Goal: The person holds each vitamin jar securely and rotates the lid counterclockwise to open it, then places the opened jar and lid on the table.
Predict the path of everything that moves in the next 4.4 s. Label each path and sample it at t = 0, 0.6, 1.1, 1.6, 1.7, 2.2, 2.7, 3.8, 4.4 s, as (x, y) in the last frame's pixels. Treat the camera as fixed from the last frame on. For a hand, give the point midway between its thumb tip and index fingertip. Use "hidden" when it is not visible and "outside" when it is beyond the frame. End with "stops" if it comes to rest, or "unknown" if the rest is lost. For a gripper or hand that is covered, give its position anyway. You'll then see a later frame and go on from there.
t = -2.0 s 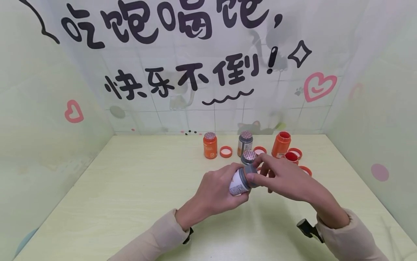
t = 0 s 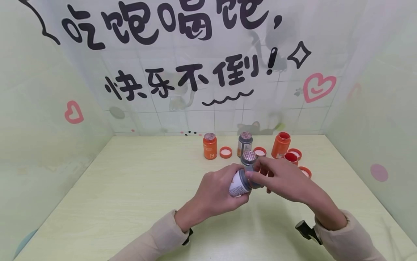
gray vitamin jar with white label: (237, 185) (237, 185) (236, 185) (236, 183) (236, 183) (234, 179) (221, 162) (210, 160) (209, 164)
gray lid with orange lining: (251, 178) (251, 175) (250, 175) (252, 174) (251, 173) (252, 170) (253, 169) stops
left hand: (240, 182) (240, 182) (239, 181) (239, 180) (239, 180) (236, 177) (225, 160) (211, 156) (209, 160)
right hand: (245, 177) (243, 176) (241, 176) (241, 176) (242, 176) (244, 173) (244, 172) (243, 171) (244, 166)

